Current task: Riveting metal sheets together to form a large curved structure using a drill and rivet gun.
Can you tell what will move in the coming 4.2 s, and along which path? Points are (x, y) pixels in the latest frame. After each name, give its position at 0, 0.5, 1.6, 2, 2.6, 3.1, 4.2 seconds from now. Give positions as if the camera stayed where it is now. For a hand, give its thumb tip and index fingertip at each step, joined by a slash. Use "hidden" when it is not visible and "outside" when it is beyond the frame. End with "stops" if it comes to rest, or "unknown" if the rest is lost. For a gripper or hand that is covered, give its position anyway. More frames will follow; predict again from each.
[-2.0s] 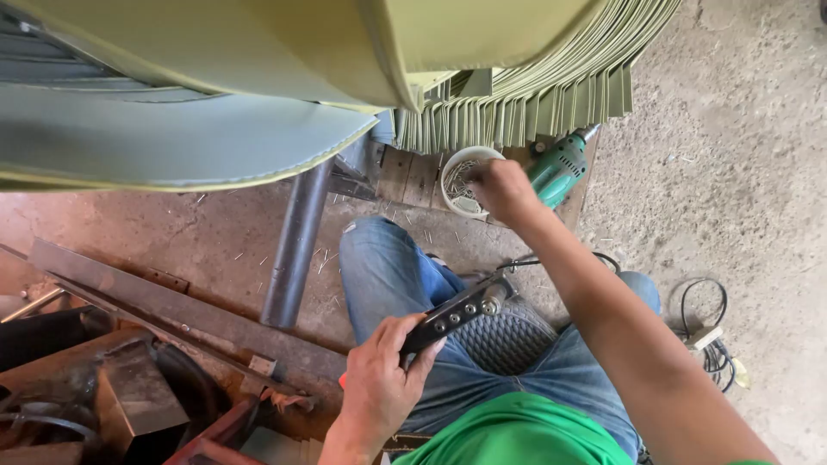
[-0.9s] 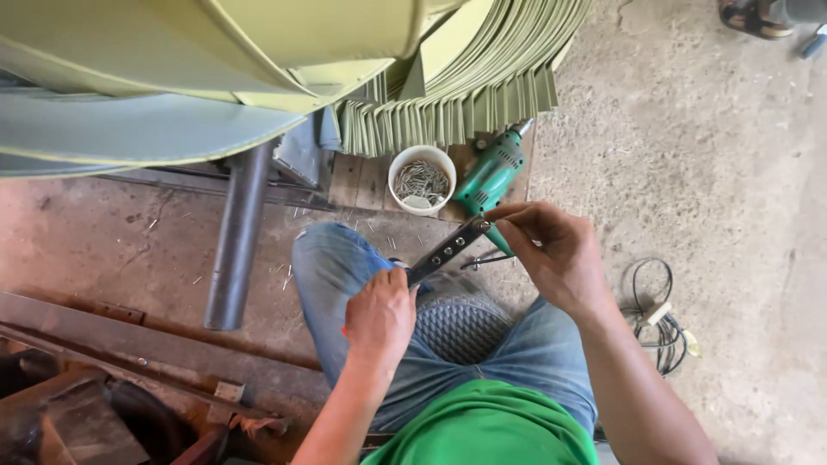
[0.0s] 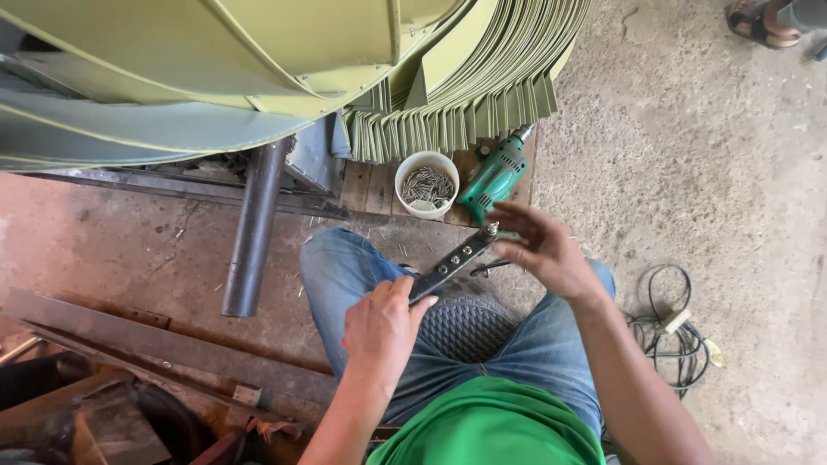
black rivet gun with red handles: (435, 275) (463, 251) (437, 63) stops
large round vaned metal structure: (213, 65) (213, 65) (213, 65) outside outside (236, 34) (281, 88)
small silver rivet: (492, 227) (491, 196) hidden hidden hidden hidden hidden
left hand: (432, 299)/(408, 294) (449, 281)/(431, 275) (350, 240)/(344, 218) (1, 119)/outside outside (313, 159)/(324, 158) (354, 87)/(367, 72)
right hand: (498, 247)/(495, 206) (452, 273)/(445, 264) (516, 95)/(565, 74) outside outside outside (348, 67)/(359, 59)

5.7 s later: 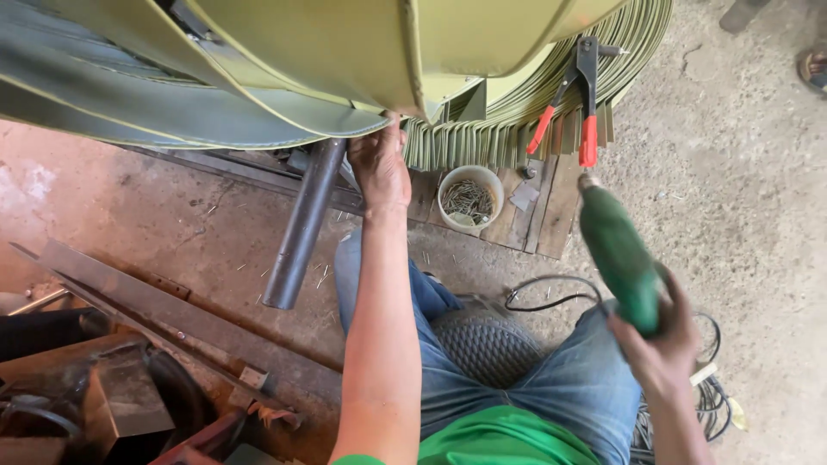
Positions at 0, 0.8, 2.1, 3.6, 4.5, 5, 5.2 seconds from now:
green electric drill: (618, 252) (500, 234) (487, 240) (492, 234) (508, 210) (504, 201) (509, 207)
left hand: (393, 117)/(383, 111) (402, 109)/(397, 109) (404, 129)/(380, 113) (398, 133)/(386, 122) (387, 141)/(374, 128) (394, 134)/(369, 118) (394, 140)/(367, 125)
right hand: (614, 318)/(660, 272) (490, 280)/(546, 227) (475, 285)/(522, 233) (480, 284)/(524, 230) (483, 274)/(524, 214) (475, 260)/(515, 201) (484, 273)/(525, 216)

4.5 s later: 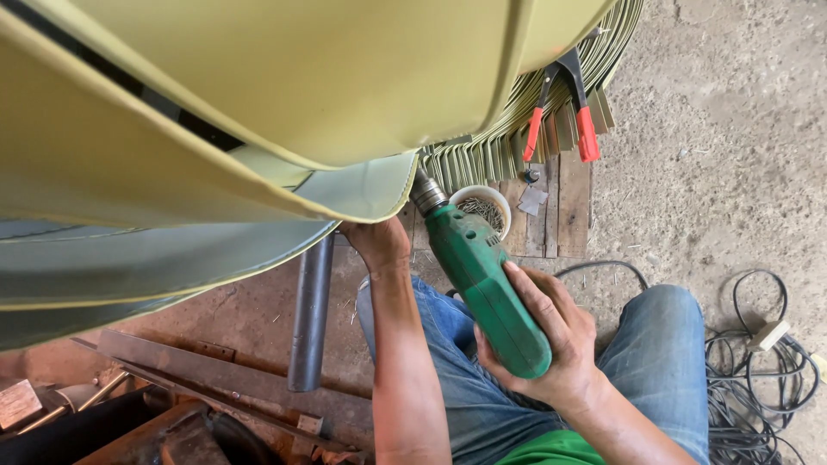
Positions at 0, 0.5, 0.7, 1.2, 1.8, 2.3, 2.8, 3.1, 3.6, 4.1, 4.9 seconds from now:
black rivet gun with red handles: (566, 97) (566, 97) (566, 97) (566, 97) (566, 97) (554, 145) (504, 273) (453, 297) (451, 261) (457, 241) (454, 238)
green electric drill: (483, 282) (475, 275) (485, 276) (629, 258) (547, 208) (554, 222) stops
large round vaned metal structure: (246, 129) (251, 129) (257, 121) (265, 117) (296, 117) (308, 99) (278, 113) (230, 134) (230, 121) (231, 114) (234, 116)
left hand: (368, 186)/(354, 172) (373, 178)/(346, 164) (375, 182)/(347, 169) (371, 197)/(350, 177) (368, 210)/(356, 185) (378, 205)/(351, 176) (382, 195)/(370, 198) (392, 202)/(366, 173) (396, 196)/(390, 176) (384, 204)/(387, 177) (447, 254)/(400, 187)
right hand: (482, 328)/(511, 264) (471, 313)/(500, 249) (484, 324)/(514, 263) (582, 290)/(653, 253) (522, 250)/(545, 201) (540, 122)/(574, 109) (505, 271)/(510, 239) (436, 276)/(451, 253) (435, 255)/(448, 235) (441, 261)/(452, 227) (448, 260)/(463, 230)

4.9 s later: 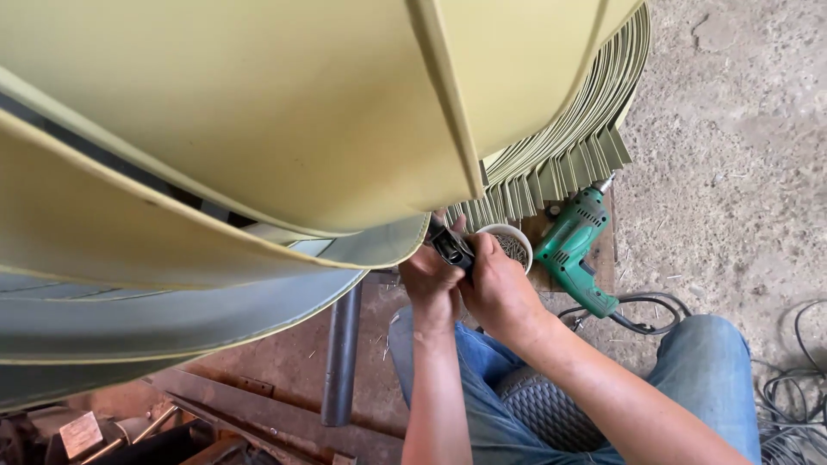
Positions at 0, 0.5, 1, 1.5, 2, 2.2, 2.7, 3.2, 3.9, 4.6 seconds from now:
black rivet gun with red handles: (454, 251) (476, 246) (480, 239) (481, 236) (473, 240) (473, 245) (469, 249) (450, 265) (536, 366) (411, 428)
left hand: (453, 267)/(409, 206) (464, 234)/(395, 197) (475, 234)/(406, 197) (470, 239)/(407, 196) (470, 240)/(411, 203) (468, 241)/(410, 201) (470, 245)/(412, 205) (463, 238)/(400, 208) (487, 318)/(481, 264) (428, 429)/(416, 404)
right hand: (460, 274)/(473, 244) (484, 276)/(477, 217) (473, 259)/(484, 236) (472, 261)/(477, 235) (473, 262)/(478, 235) (494, 282)/(498, 238) (475, 271)/(478, 239) (475, 277)/(479, 231) (514, 390)/(506, 353) (482, 247)/(476, 244)

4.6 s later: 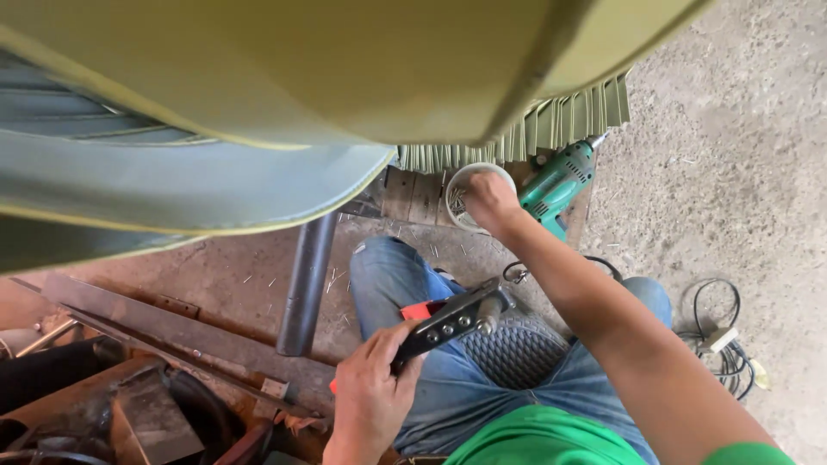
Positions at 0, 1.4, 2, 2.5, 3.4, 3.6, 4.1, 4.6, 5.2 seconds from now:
black rivet gun with red handles: (429, 332) (470, 262) (467, 278) (509, 311) (507, 150) (497, 162) (504, 152) stops
large round vaned metal structure: (284, 90) (284, 90) (284, 90) (284, 90) (284, 90) (284, 90) (314, 18) (310, 49) (297, 28)
small silver rivet: hidden (554, 236) (551, 245) (580, 258) hidden hidden hidden hidden hidden
left hand: (422, 349)/(414, 323) (452, 287)/(435, 284) (462, 297)/(444, 287) (513, 336)/(487, 313) (466, 174)/(460, 162) (458, 180)/(444, 159) (320, 151)/(362, 115) (362, 130)/(388, 123) (350, 134)/(379, 103)
right hand: (470, 193)/(464, 191) (579, 243)/(576, 241) (556, 245)/(561, 240) (548, 317)/(548, 261) (515, 148)/(511, 155) (508, 148)/(504, 156) (669, 2)/outside outside (468, 100)/(460, 98)

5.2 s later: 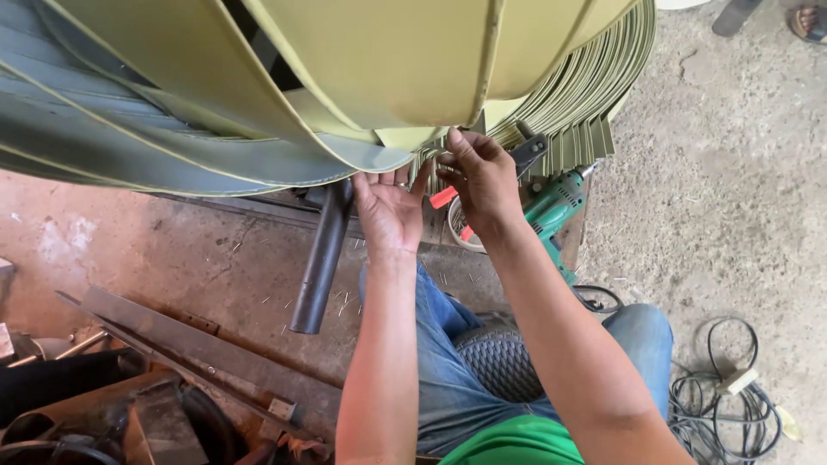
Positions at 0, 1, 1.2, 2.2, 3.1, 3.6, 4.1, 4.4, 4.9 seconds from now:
large round vaned metal structure: (310, 78) (249, 67) (379, 55) (288, 67) (507, 170) (507, 170) (507, 170) (507, 170) (238, 310)
left hand: (353, 165)/(380, 138) outside/(8, 113) (40, 88)/(48, 85) (185, 169)/(194, 160) unknown
right hand: (458, 136)/(451, 134) (620, 21)/outside unknown

